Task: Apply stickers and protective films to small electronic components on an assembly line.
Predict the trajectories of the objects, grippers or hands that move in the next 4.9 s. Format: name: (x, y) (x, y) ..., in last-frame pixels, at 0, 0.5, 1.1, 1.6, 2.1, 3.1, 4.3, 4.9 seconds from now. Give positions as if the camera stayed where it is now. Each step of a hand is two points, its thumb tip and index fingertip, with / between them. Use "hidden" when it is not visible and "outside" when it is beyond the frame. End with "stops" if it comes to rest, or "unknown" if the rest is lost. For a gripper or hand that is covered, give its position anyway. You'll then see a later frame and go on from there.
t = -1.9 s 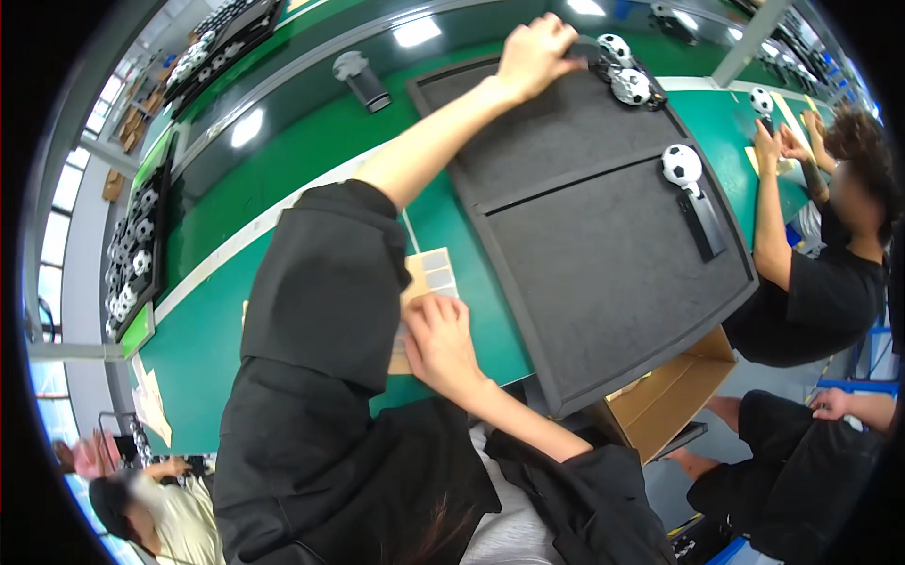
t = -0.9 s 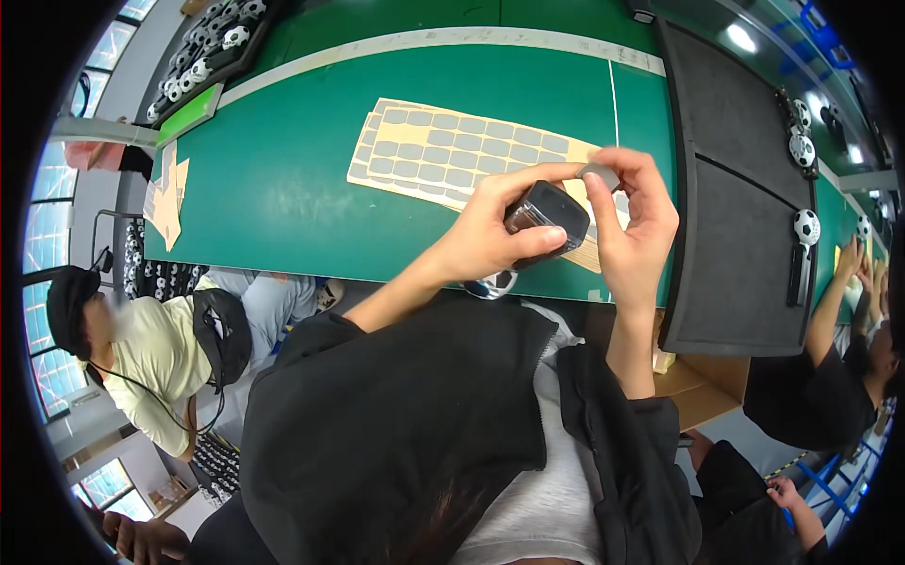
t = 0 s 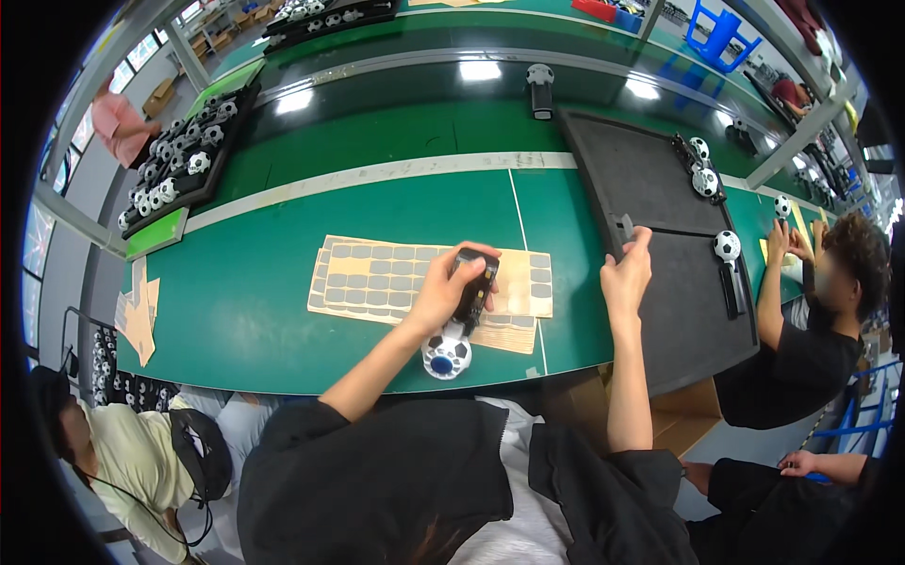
soccer-ball handheld fan: (462, 308) (496, 283) (479, 232) (431, 285) stops
soccer-ball handheld fan: (540, 90) (540, 90) (540, 90) (584, 78) (451, 258) (436, 373) (376, 323) (425, 379)
large black divided tray: (672, 247) (668, 260) (618, 290) stops
gray sticker pad: (625, 226) (610, 260) (604, 119) (603, 78) (504, 174) (486, 278) (463, 301) (463, 302)
gray sticker pad: hidden hidden hidden hidden (490, 241) (525, 332) (389, 277) (485, 335)
left hand: (484, 263)/(498, 252) (513, 230)/(527, 232) (494, 290)/(505, 271) (480, 283)/(485, 256) (483, 289)/(468, 234) (491, 371)/(467, 331) (394, 350)/(379, 279) (455, 395)/(455, 304)
right hand: (616, 262)/(630, 234) (608, 290)/(620, 267) (591, 142)/(607, 129) (588, 86)/(612, 81) (488, 277)/(509, 181) (483, 386)/(479, 276) (457, 320)/(461, 307) (461, 315)/(466, 307)

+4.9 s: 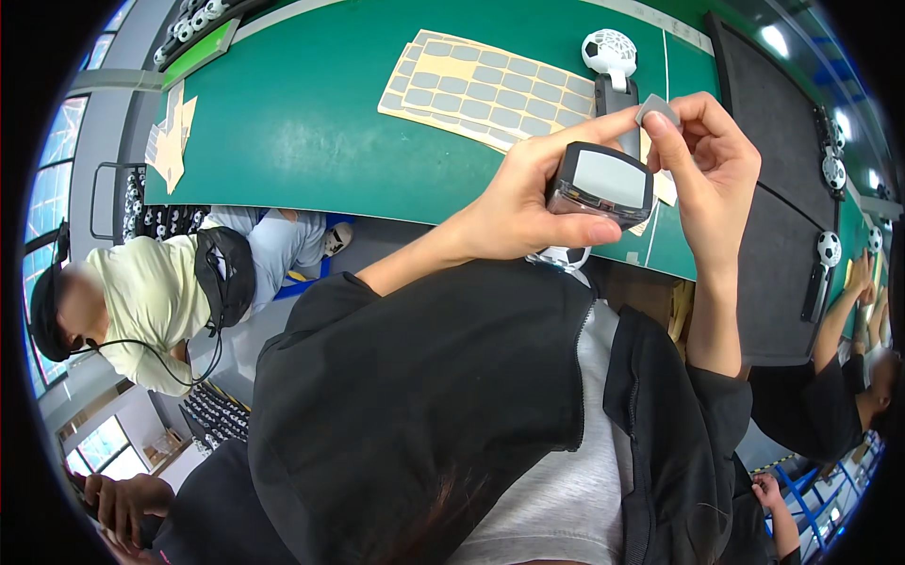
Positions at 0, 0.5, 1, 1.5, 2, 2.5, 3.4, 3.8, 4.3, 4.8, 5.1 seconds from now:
soccer-ball handheld fan: (591, 198) (580, 184) (559, 176) (560, 162) (486, 103) (555, 138) (572, 179) stops
gray sticker pad: (656, 113) (625, 90) (626, 105) (615, 89) outside (604, 71) (645, 101) (648, 104) (650, 111) stops
gray sticker pad: (609, 179) (606, 196) (595, 192) (590, 174) (636, 118) (657, 144) (631, 183) (618, 200) stops
left hand: (619, 238)/(635, 113) (615, 203)/(613, 82) (597, 188)/(614, 105) (593, 176)/(609, 88) (518, 111)/outside (604, 217)/(588, 61) (611, 235)/(639, 100) (613, 238)/(639, 100) (616, 239)/(642, 111) stops
right hand: (641, 131)/(648, 124) (620, 203)/(638, 178) (599, 201)/(603, 166) (603, 177)/(615, 158) (653, 117)/(668, 122) (657, 139)/(669, 142) unknown

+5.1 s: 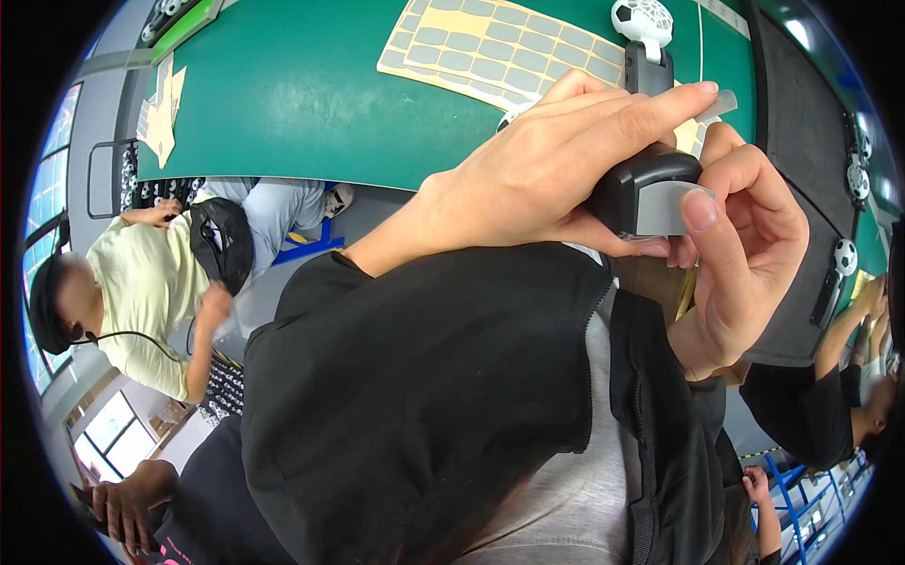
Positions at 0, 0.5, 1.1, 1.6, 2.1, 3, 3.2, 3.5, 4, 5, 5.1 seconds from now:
soccer-ball handheld fan: (646, 54) (646, 54) (646, 54) (646, 54) (646, 54) (648, 53) (632, 40) (578, 49) (633, 183) (640, 188) (640, 188)
soccer-ball handheld fan: (631, 186) (610, 171) (717, 199) hidden hidden hidden hidden hidden hidden hidden hidden
gray sticker pad: (720, 103) (683, 88) (736, 157) (793, 110) (747, 92) (789, 150) (779, 156) (798, 164) (712, 216) (707, 239) (707, 240)
gray sticker pad: (666, 209) (640, 186) (682, 208) outside hidden hidden hidden hidden hidden hidden hidden
left hand: (657, 245)/(713, 104) (638, 234)/(680, 82) (664, 242)/(760, 138) unknown
right hand: (690, 199)/(698, 211) (675, 158)/(714, 149) (737, 106)/(713, 114) (804, 115)/(800, 119) (755, 98)/(755, 96) (791, 156)/(791, 158) (787, 169)/(783, 172) (810, 168)/(801, 175) (722, 213)/(745, 227) (729, 241)/(736, 253) (728, 240)/(736, 252)

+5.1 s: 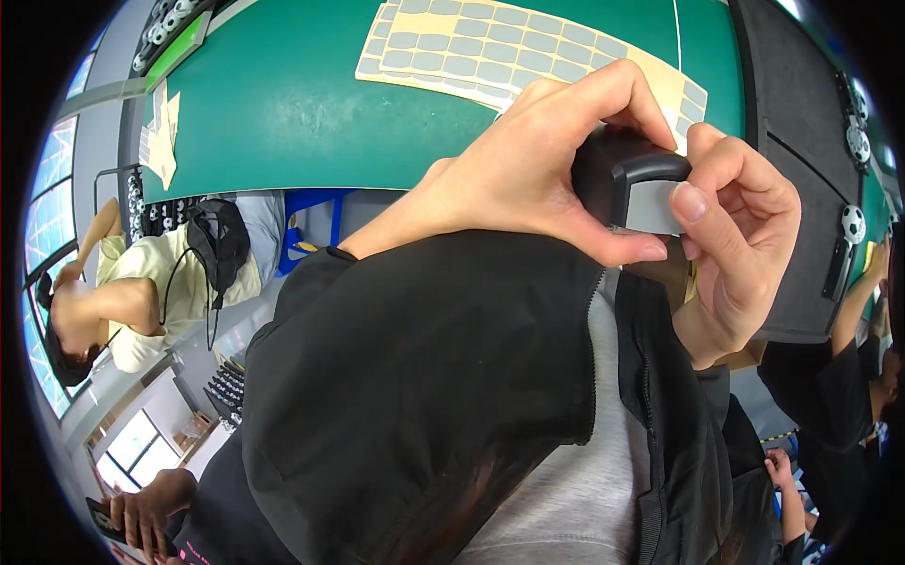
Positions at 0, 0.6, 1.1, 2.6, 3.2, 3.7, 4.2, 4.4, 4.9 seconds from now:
soccer-ball handheld fan: (846, 247) (846, 247) (846, 247) (846, 247) (846, 247) (867, 196) outside (399, 113) (468, 197)
gray sticker pad: (655, 206) (656, 206) (647, 179) hidden hidden hidden hidden hidden hidden
left hand: (630, 256)/(663, 149) (633, 249)/(659, 151) (652, 236)/(660, 132) (809, 91)/(791, 84) (867, 166)/(876, 177) (869, 238)/(876, 224) outside (390, 94)/(413, 81) (506, 230)/(475, 193)
right hand: (678, 204)/(689, 216) (667, 206)/(699, 216) (696, 145)/(730, 136) (880, 368)/(875, 334) (727, 114)/(747, 93) (710, 146)/(723, 118) (653, 119)/(668, 98) (621, 129)/(635, 105) (640, 148)/(653, 150)

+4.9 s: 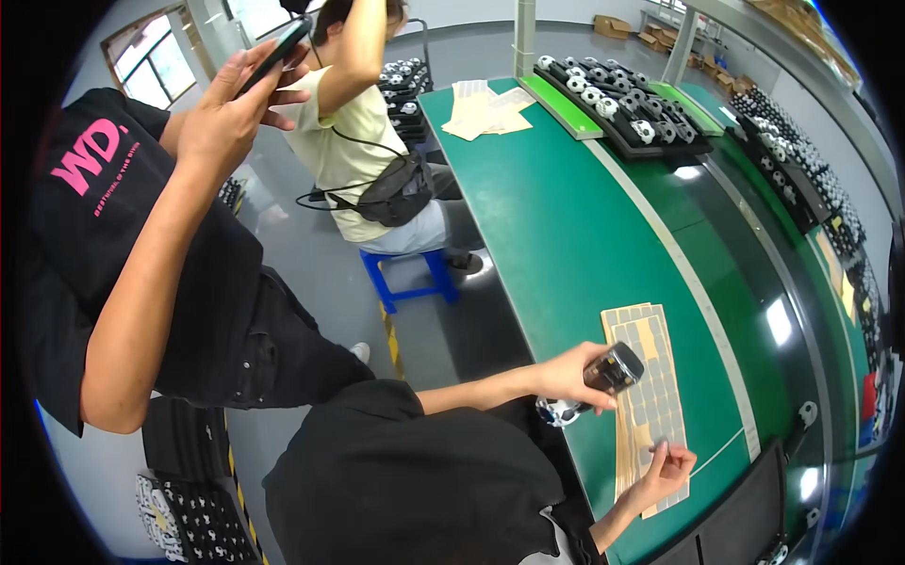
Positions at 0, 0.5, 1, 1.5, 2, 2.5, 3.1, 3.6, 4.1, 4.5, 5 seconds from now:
soccer-ball handheld fan: (594, 381) (635, 423) (665, 426) (672, 430) (674, 432) (673, 432) (673, 426) (752, 400) (824, 353) (819, 404) (819, 404)
soccer-ball handheld fan: (764, 563) (764, 563) (764, 563) (764, 563) (764, 563) (764, 563) (764, 563) (764, 563) (764, 563) (764, 563) (792, 533)
gray sticker pad: (660, 448) (681, 423) (707, 454) (709, 455) (710, 454) (709, 452) (690, 443) (761, 414) (812, 359) (817, 383) (817, 383)
left hand: (609, 408)/(618, 383) (633, 450)/(656, 423) (664, 477)/(690, 425) (673, 480)/(698, 424) (677, 481)/(699, 424) (678, 474)/(698, 426) (673, 472)/(701, 424) (747, 425)/(768, 402) (808, 360)/(820, 358) (825, 472)/(834, 477) (802, 498)/(811, 497)
right hand: (663, 445)/(667, 451) (679, 417)/(683, 424) (718, 453)/(713, 465) (714, 455)/(714, 468) (716, 454)/(717, 466) (712, 450)/(716, 463) (723, 441)/(737, 441) (744, 452)/(749, 451) (721, 447)/(722, 448) (725, 451)/(732, 448) (717, 469)/(740, 459)

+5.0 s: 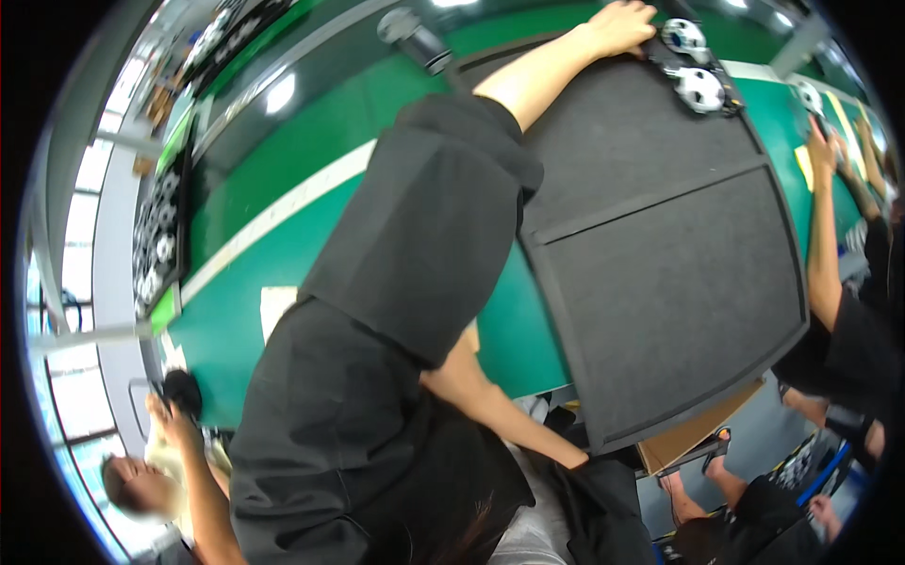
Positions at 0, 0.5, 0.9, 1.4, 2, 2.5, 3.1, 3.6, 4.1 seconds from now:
soccer-ball handheld fan: (682, 75) (246, 383) (306, 435) (326, 456) (314, 464) (335, 461) (339, 458) (340, 459) (329, 451)
gray sticker pad: hidden hidden hidden (303, 443) (289, 512) (288, 530) (288, 528) (290, 526) (292, 507)
left hand: (623, 52)/(628, 34) (237, 308)/(221, 284) (280, 444)/(271, 424) (324, 481)/(299, 448) (296, 534)/(273, 483) (322, 538)/(279, 501) (321, 540)/(278, 500) (317, 537)/(278, 499) (310, 517)/(277, 490)
right hand: (418, 353)/(412, 314) (396, 374)/(393, 352) (386, 382)/(381, 372) (306, 445)/(305, 438) (284, 509)/(289, 512) (287, 531)/(294, 535) (287, 528)/(294, 533) (288, 527)/(297, 533) (293, 507)/(298, 513)

